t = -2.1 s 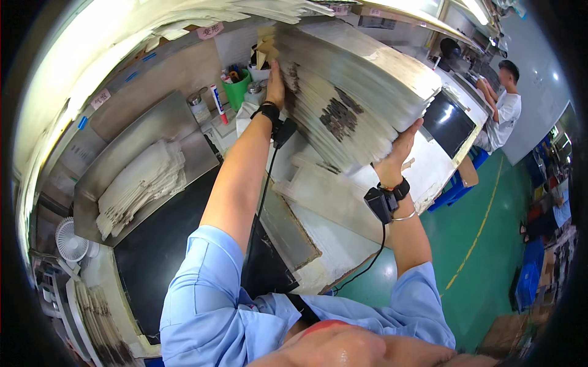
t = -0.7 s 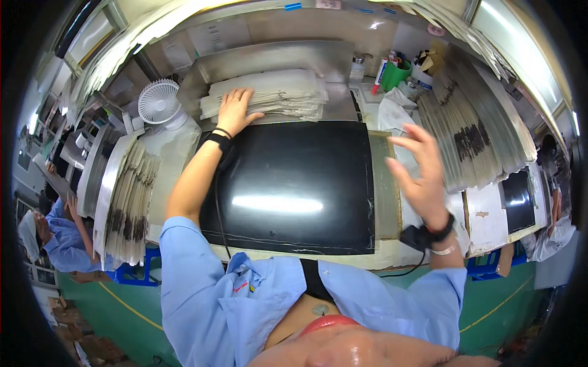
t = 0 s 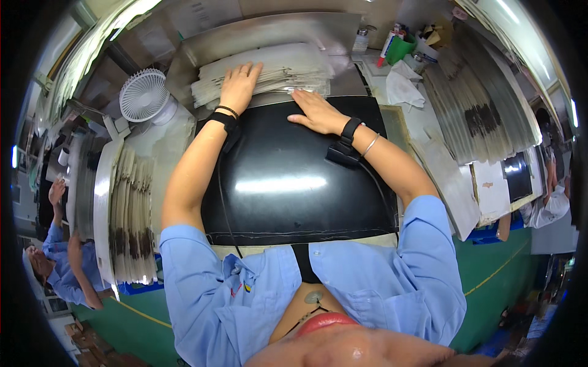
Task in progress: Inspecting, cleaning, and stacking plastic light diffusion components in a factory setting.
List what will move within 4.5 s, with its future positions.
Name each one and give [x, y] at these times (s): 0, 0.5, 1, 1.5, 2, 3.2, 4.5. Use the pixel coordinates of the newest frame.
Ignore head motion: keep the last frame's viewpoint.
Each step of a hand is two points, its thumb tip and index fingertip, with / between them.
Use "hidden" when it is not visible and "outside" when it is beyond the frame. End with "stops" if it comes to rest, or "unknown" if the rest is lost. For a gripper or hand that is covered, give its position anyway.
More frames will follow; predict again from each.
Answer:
bundle of translucent plastic sheets: [266, 64] [266, 64] [266, 64] [268, 68] [262, 58] [273, 104] [262, 138]
left hand: [249, 78]/[259, 63] [255, 82]/[256, 66] [255, 80]/[257, 65] [247, 76]/[260, 60] [236, 64]/[243, 52] [257, 127]/[263, 92] [225, 170]/[204, 106]
right hand: [290, 126]/[290, 101] [297, 136]/[289, 130] [325, 153]/[334, 120] [248, 269]/[239, 264] [359, 103]/[281, 104] [370, 247]/[393, 208] [321, 154]/[303, 108]

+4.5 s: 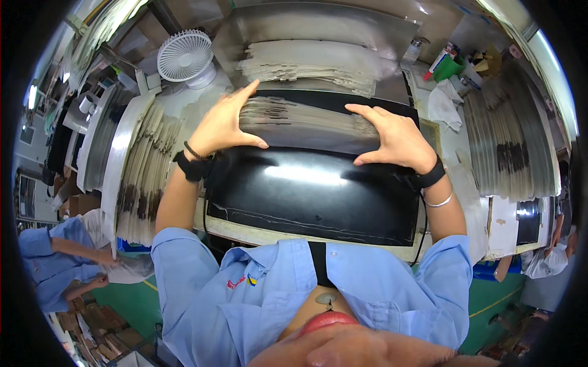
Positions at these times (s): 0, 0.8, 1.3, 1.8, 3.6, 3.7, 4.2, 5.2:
bundle of translucent plastic sheets: [308, 124] [307, 131] [309, 125] [312, 135] [466, 198] [470, 198] stops
left hand: [260, 147]/[252, 77] [249, 144]/[242, 97] [271, 142]/[270, 130] [273, 157]/[262, 107] [236, 117]/[245, 101] [235, 119]/[244, 103] [244, 121]/[246, 105] [267, 130]/[258, 106]
right hand: [360, 154]/[353, 104] [301, 149]/[295, 104] [318, 154]/[311, 94] [376, 154]/[384, 103] [468, 189]/[476, 191] [471, 193]/[477, 190] [469, 201]/[473, 193] [325, 55]/[322, 47]

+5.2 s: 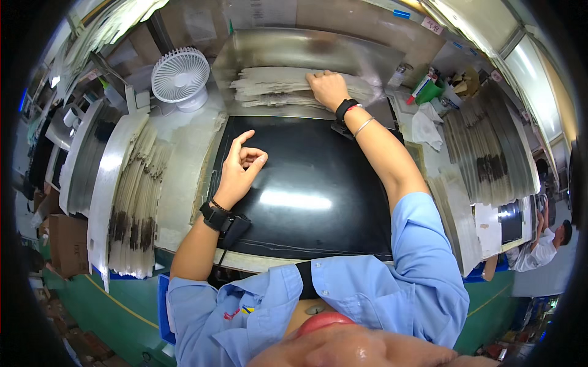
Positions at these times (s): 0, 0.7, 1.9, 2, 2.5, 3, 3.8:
bundle of translucent plastic sheets: [299, 83] [294, 151] [298, 145] [299, 142] [296, 154] [305, 149] [293, 157]
left hand: [261, 159]/[251, 134] [271, 157]/[263, 110] [260, 177]/[253, 155] [258, 175]/[252, 155] [265, 181]/[242, 132] [273, 174]/[267, 115] [234, 166]/[228, 142]
right hand: [313, 83]/[310, 75] [327, 164]/[324, 141] [353, 153]/[362, 124] [354, 153]/[363, 124] [354, 162]/[357, 129] [355, 153]/[358, 134] [357, 161]/[357, 134]

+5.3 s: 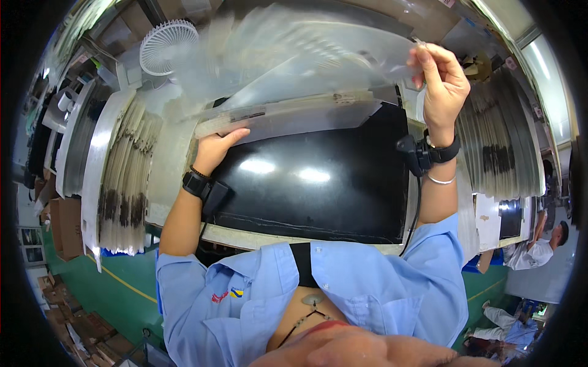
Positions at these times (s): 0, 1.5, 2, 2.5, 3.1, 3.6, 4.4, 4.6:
bundle of translucent plastic sheets: [289, 116] [283, 112] [291, 114] [294, 106] [299, 112] [307, 121] [303, 108] [324, 103]
single clear plastic sheet: [308, 60] [298, 139] [298, 139] [298, 139] hidden hidden hidden hidden
left hand: [245, 136]/[241, 126] [233, 129]/[237, 118] [255, 137]/[250, 117] [254, 128]/[249, 110] [243, 137]/[237, 102] [265, 144]/[260, 125] [244, 127]/[229, 96] [316, 114]/[324, 74]
right hand: [420, 54]/[419, 47] [299, 149]/[290, 143] [306, 106]/[307, 101] [364, 83]/[363, 77] [304, 120]/[306, 100] [365, 118]/[384, 77] [346, 119]/[345, 112] [339, 117]/[340, 107]

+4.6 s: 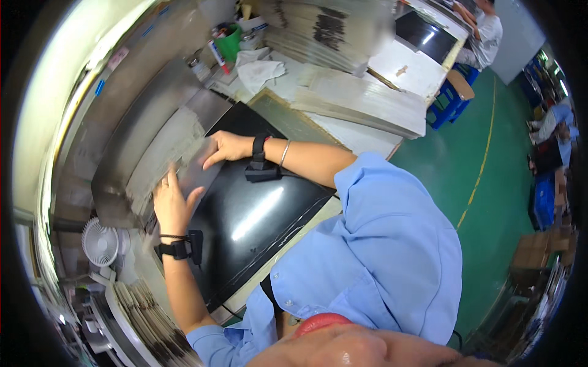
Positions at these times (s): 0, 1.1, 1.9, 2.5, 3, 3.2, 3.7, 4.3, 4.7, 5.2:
bundle of translucent plastic sheets: [191, 170] [369, 97] [358, 93] stops
bundle of translucent plastic sheets: [161, 156] [161, 156] [161, 156] [171, 150] [168, 145] [166, 146] [168, 148] [166, 146] [164, 145] [164, 141]
left hand: [190, 184]/[163, 163] [355, 98]/[358, 104] [173, 162]/[154, 149] [175, 164]/[176, 158] [164, 170]/[156, 143] [164, 172]/[157, 143] [163, 167]/[163, 148] [167, 167]/[160, 142] [163, 165]/[159, 141] [161, 165]/[159, 138]
right hand: [208, 166]/[203, 158] [422, 101]/[417, 98] [273, 183]/[266, 176] [247, 177]/[240, 165] [212, 180]/[205, 167] [217, 184]/[212, 177] [219, 210]/[211, 210] [179, 138]/[181, 135] [175, 140]/[172, 138] [180, 137]/[177, 137]

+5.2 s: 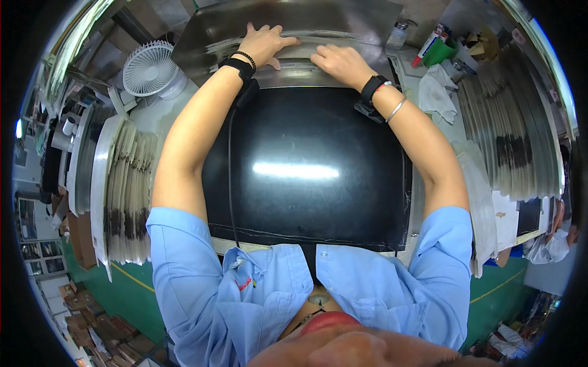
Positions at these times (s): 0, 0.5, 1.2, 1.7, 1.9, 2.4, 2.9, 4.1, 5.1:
bundle of translucent plastic sheets: [299, 47] [298, 46] [294, 46] [285, 36] [281, 25] [265, 47] [303, 127] [303, 139] [298, 122]
left hand: [275, 62]/[298, 40] [274, 63]/[296, 38] [273, 60]/[295, 38] [268, 38]/[291, 34] [258, 34]/[282, 24] [214, 47]/[237, 28] [279, 125]/[312, 72] [264, 156]/[256, 128] [258, 153]/[239, 86]
right hand: [322, 62]/[318, 58] [320, 57]/[314, 51] [318, 54]/[304, 48] [305, 94]/[301, 70] [294, 105]/[296, 73] [268, 297]/[240, 286] [347, 125]/[356, 63] [379, 131]/[383, 91] [358, 142]/[355, 83]

